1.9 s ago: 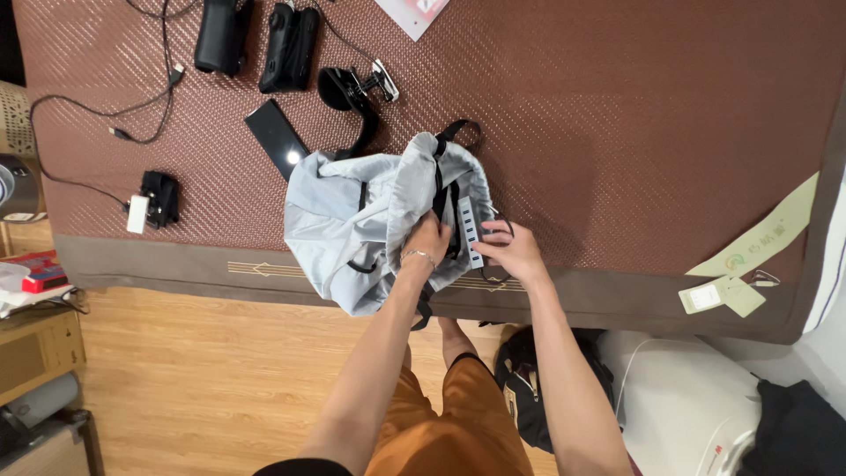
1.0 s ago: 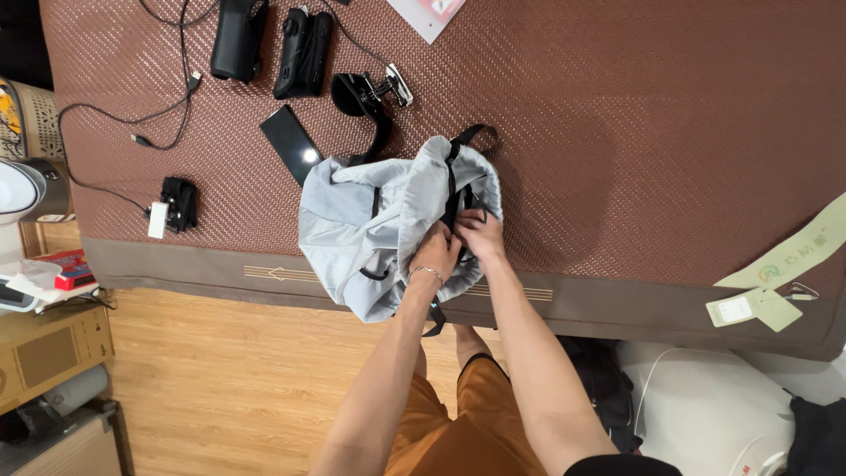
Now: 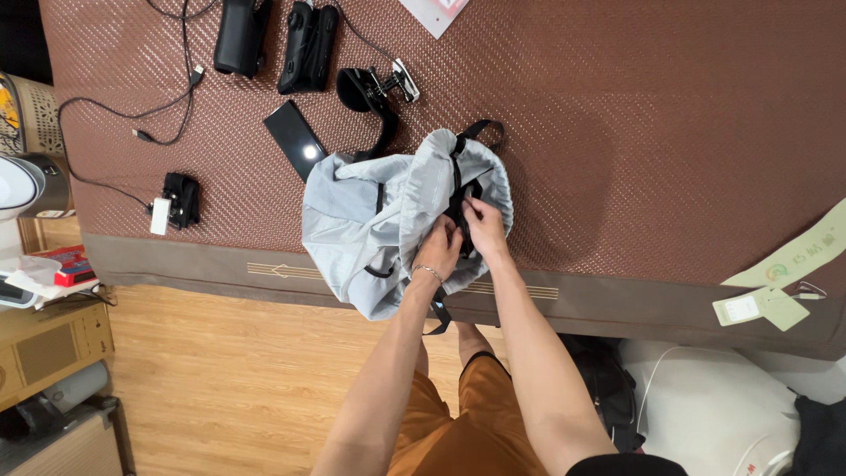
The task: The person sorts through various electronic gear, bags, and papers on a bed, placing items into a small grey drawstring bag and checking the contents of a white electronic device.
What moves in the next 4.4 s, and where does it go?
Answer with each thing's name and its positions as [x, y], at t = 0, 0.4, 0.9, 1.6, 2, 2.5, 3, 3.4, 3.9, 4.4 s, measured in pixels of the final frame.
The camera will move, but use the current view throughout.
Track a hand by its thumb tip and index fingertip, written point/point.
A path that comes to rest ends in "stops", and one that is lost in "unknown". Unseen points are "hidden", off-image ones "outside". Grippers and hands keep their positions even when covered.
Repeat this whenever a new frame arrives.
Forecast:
left hand: [459, 232]/[451, 229] [455, 231]/[449, 228] [459, 234]/[453, 231] [452, 246]/[462, 220] [447, 249]/[451, 222] [449, 244]/[449, 228] [458, 257]/[456, 245] [465, 253]/[458, 246] [459, 251]/[455, 249] [465, 266]/[464, 258]
right hand: [465, 205]/[465, 198] [468, 205]/[463, 203] [472, 196]/[476, 185] [477, 210]/[477, 202] [466, 250]/[461, 242] [469, 251]/[464, 245] [470, 252]/[471, 245] [473, 237]/[470, 236] [473, 231]/[469, 227] [488, 197]/[484, 195]

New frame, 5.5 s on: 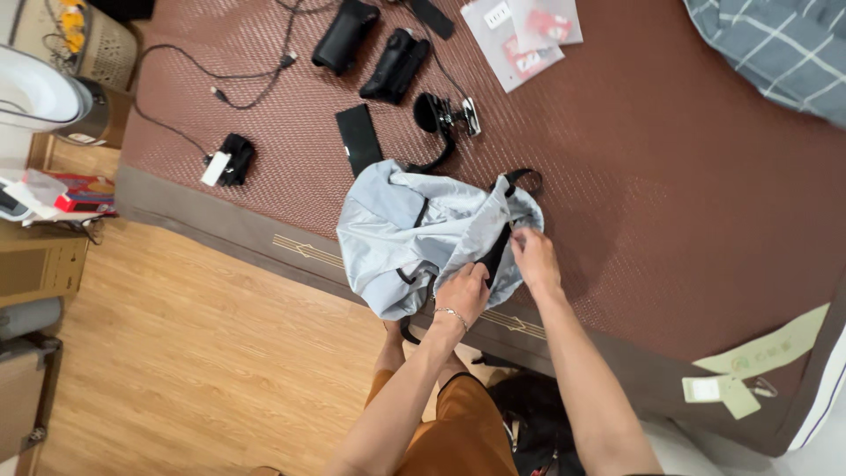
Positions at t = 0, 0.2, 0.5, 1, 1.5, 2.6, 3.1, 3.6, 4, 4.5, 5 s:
light grey drawstring bag: [430, 239] [433, 243] [435, 254] [412, 265] [415, 241] stops
small white camera with black cable: [215, 168] [215, 168] [215, 168] [215, 168] [215, 168] [215, 168] [215, 168] [242, 158] [207, 154] outside outside
black strap camera mount: [237, 159] [237, 159] [237, 159] [237, 159] [237, 159] [237, 159] [237, 159] [255, 151] [248, 167] [115, 220] outside
left hand: [483, 282]/[483, 277] [481, 284]/[480, 279] [466, 295]/[465, 286] [381, 298]/[377, 280] [301, 260]/[294, 236] [236, 230]/[221, 208] [266, 196]/[241, 159] [269, 178]/[260, 158] [243, 173]/[236, 156] [117, 201]/[125, 167] outside
right hand: [514, 239]/[516, 235] [515, 250]/[516, 245] [513, 268]/[514, 263] [456, 268]/[459, 264] [373, 247]/[378, 243] [342, 206]/[343, 198] [350, 218]/[347, 210] [348, 238]/[345, 232] [335, 234]/[330, 226] [144, 194]/[119, 149] outside

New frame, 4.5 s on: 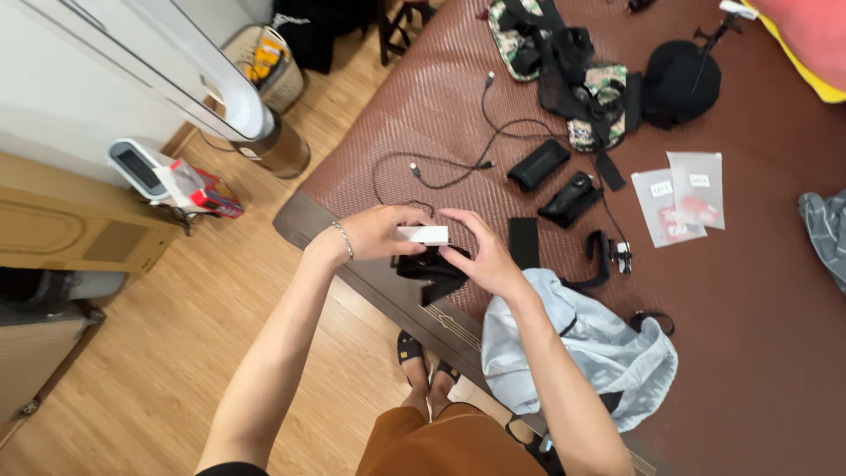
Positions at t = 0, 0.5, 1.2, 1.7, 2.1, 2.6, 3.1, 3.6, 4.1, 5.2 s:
small white camera with black cable: [423, 235] [393, 236] [405, 105] [366, 115] [350, 94] [367, 79] [381, 86] [385, 96] [413, 87] [402, 118]
black strap camera mount: [431, 270] [407, 277] [403, 178] [393, 176] [401, 146] [401, 148] [412, 144] [418, 142] [446, 141] [408, 173]
left hand: [420, 250]/[434, 226] [404, 231]/[401, 181] [379, 119]/[379, 96] [411, 156]/[421, 112] [404, 131]/[413, 95] [397, 104]/[415, 84] [411, 109]/[421, 88] [407, 116]/[416, 89] [430, 148]/[429, 90] [406, 142]/[428, 87]
right hand: [443, 252]/[442, 213] [411, 233]/[407, 193] [430, 127]/[450, 99] [423, 155]/[441, 141] [394, 156]/[419, 125] [430, 138]/[428, 110] [403, 136]/[433, 105] [408, 143]/[430, 119] [431, 135]/[452, 115] [431, 147]/[441, 108]

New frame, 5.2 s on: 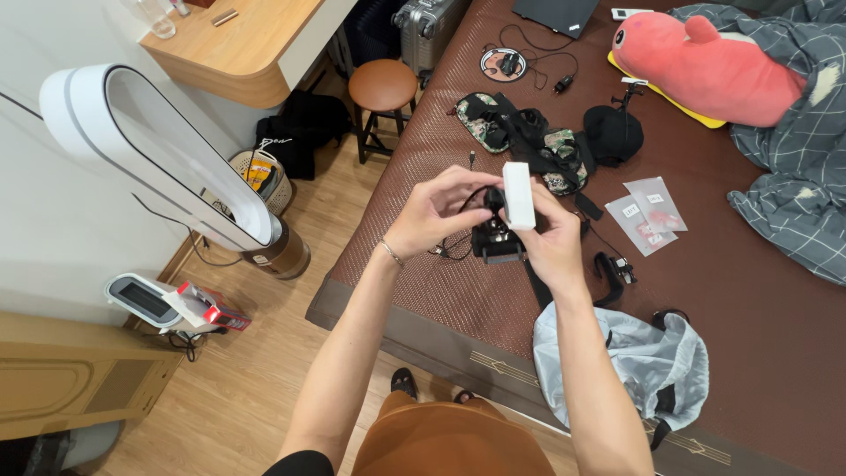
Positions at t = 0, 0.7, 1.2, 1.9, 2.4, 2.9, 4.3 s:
small white camera with black cable: [518, 196] [464, 187] [459, 195] [465, 194] [474, 193] [473, 190] [483, 206]
black strap camera mount: [496, 235] [468, 235] [460, 243] [462, 242] [467, 239] [468, 239] [481, 250]
left hand: [489, 214]/[499, 176] [456, 213]/[460, 202] [451, 221]/[455, 211] [456, 218]/[452, 202] [461, 217]/[459, 201] [460, 217]/[455, 201] [476, 229]/[459, 186]
right hand: [500, 215]/[502, 188] [464, 203]/[473, 194] [454, 211]/[467, 206] [460, 213]/[476, 206] [471, 208]/[476, 201] [474, 209]/[477, 200] [486, 222]/[487, 214]

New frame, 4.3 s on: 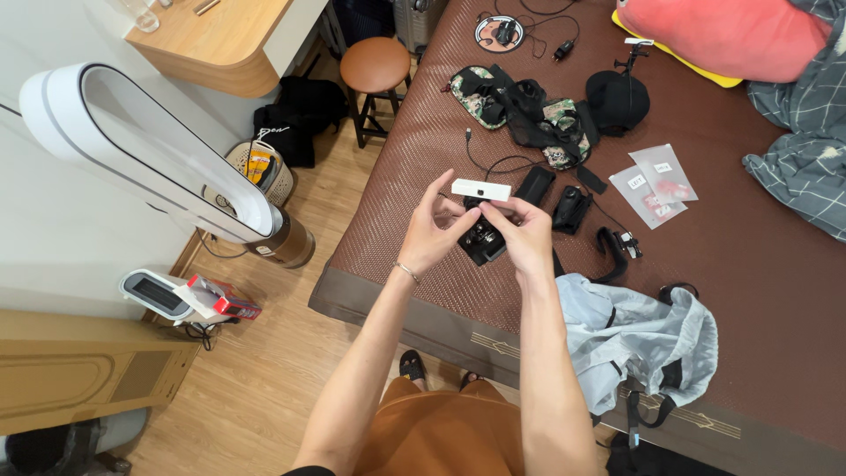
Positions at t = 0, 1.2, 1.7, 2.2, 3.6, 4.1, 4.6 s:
small white camera with black cable: [481, 190] [478, 197] [468, 200] stops
left hand: [474, 215]/[454, 172] [469, 216]/[460, 195] [456, 206]/[456, 200] stops
right hand: [484, 208]/[486, 199] [480, 214]/[481, 205] [476, 216]/[477, 211] [471, 221]/[477, 211] stops

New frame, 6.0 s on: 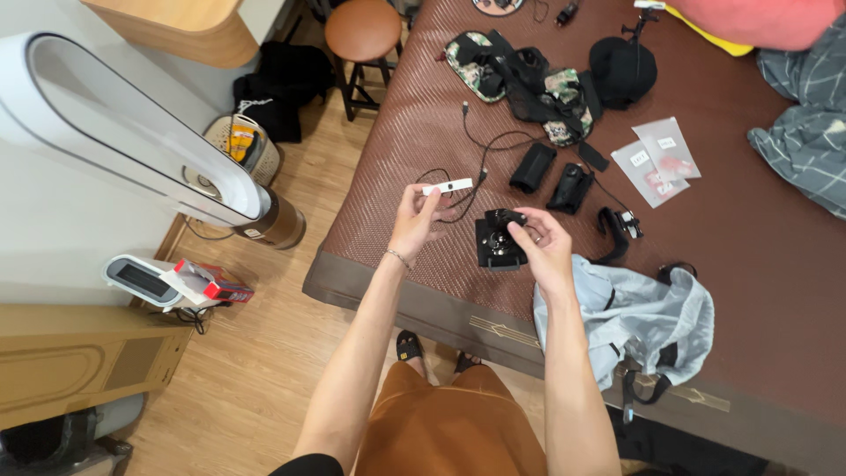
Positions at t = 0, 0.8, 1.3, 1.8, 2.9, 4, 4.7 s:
light grey drawstring bag: [624, 315] [624, 315] [624, 315] [624, 315] [624, 315] [624, 315] [591, 323]
small white camera with black cable: [448, 186] [444, 228] [444, 236] [444, 243] stops
black strap camera mount: [501, 239] [526, 230] [514, 243] [526, 233] [519, 232] [667, 333] [772, 381]
left hand: [435, 190]/[435, 190] [441, 247]/[430, 233] [440, 257]/[431, 250] [440, 266]/[428, 253] [484, 199]/[523, 220] [647, 317]/[653, 297] [671, 353]/[648, 321]
right hand: [513, 228]/[518, 211] [541, 231]/[552, 218] [525, 243]/[533, 232] [544, 231]/[549, 219] [547, 225]/[553, 204] [647, 356]/[692, 338] [757, 384]/[787, 377]

